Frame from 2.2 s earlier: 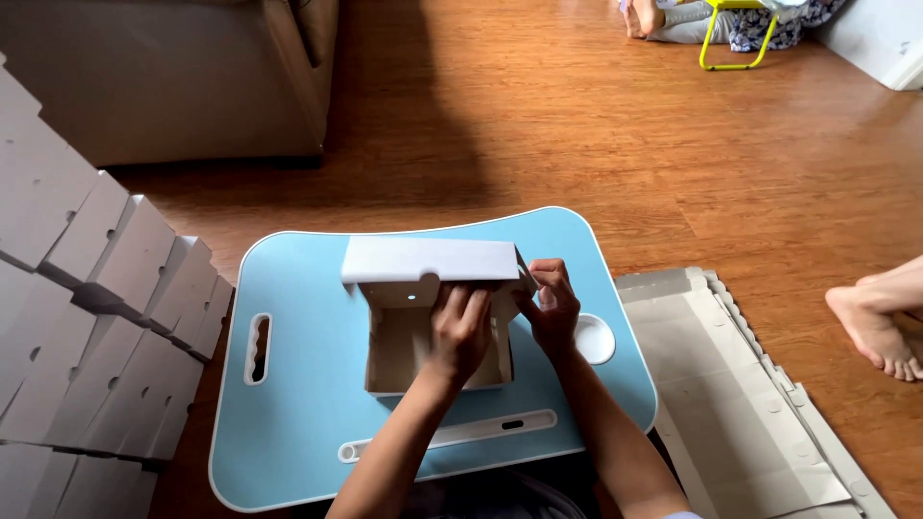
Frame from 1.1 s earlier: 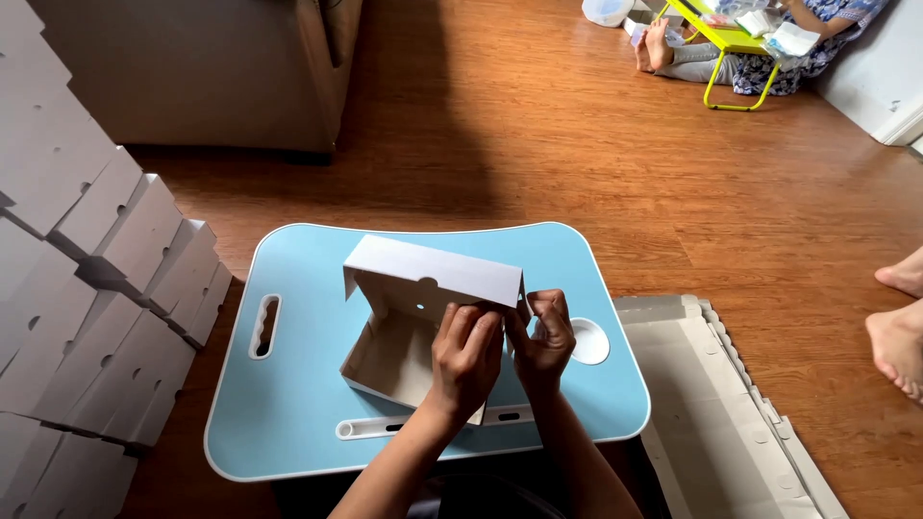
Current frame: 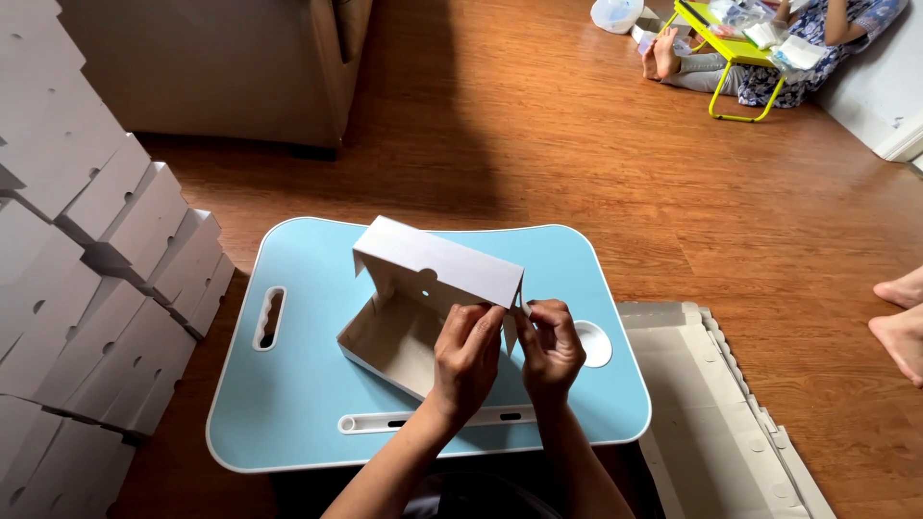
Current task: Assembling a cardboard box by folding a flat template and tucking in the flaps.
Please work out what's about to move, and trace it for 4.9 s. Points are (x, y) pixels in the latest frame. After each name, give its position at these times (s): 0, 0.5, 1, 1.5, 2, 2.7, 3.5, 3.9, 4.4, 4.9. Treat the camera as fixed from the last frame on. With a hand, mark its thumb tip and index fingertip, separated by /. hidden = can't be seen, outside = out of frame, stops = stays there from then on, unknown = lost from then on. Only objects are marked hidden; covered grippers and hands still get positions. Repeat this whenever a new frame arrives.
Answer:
white cardboard box: (425, 307) (438, 323) (481, 342) (520, 365) (525, 346) (530, 337) (536, 347) (535, 348) (543, 338) (543, 340)
left hand: (493, 314)/(507, 309) (514, 339)/(530, 315) (437, 331)/(391, 269) (488, 362)/(483, 324) (470, 374)/(492, 359) (488, 370)/(484, 370) (472, 363)/(480, 365) (469, 362)/(476, 366) (483, 351)/(488, 357) (486, 355)/(489, 356)
right hand: (518, 315)/(525, 311) (515, 317)/(535, 299) (565, 309)/(578, 295) (495, 404)/(526, 356) (554, 372)/(557, 380) (508, 367)/(507, 367) (518, 380)/(516, 391) (505, 383)/(505, 369) (517, 366)/(510, 358) (512, 369)/(515, 355)

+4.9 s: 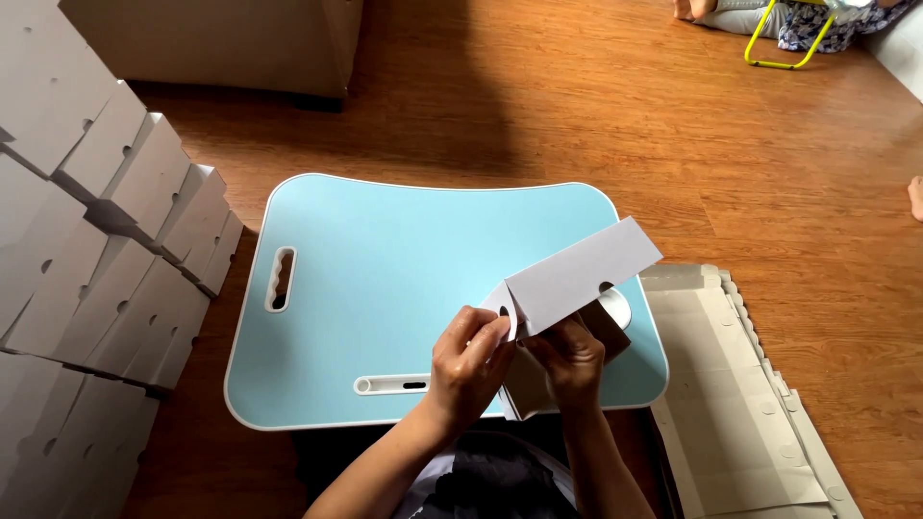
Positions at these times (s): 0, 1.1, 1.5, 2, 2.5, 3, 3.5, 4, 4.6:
white cardboard box: (562, 308) (558, 307) (547, 289) (486, 246) (501, 263) (502, 271) (503, 274) (509, 282) (496, 269)
left hand: (502, 324)/(505, 326) (480, 329)/(460, 242) (477, 277)/(464, 209) (411, 219)/(422, 214) (413, 233)/(442, 210) (409, 242)/(443, 210) (417, 222)/(407, 190) (453, 259)/(447, 204) (453, 251)/(449, 208)
right hand: (527, 337)/(531, 323) (536, 350)/(524, 328) (569, 309)/(595, 271) (543, 224)/(530, 229) (552, 236)/(550, 216) (565, 242)/(558, 202) (568, 223)/(571, 201) (557, 259)/(557, 207) (536, 255)/(549, 208)

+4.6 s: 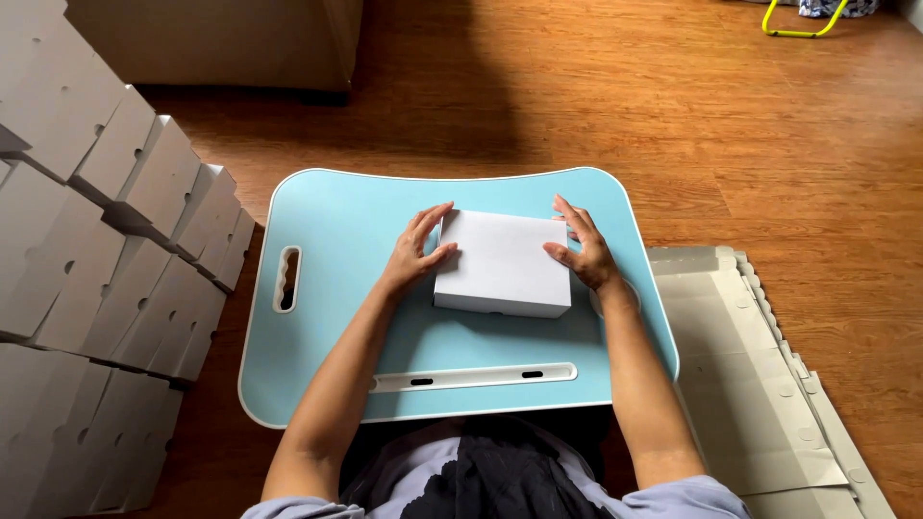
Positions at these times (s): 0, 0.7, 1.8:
white cardboard box: (502, 261) (494, 235) (392, 262)
left hand: (457, 245)/(453, 201) (445, 222)/(432, 187) (384, 325)/(358, 282)
right hand: (542, 246)/(555, 197) (562, 222)/(567, 190) (461, 250)/(462, 236)

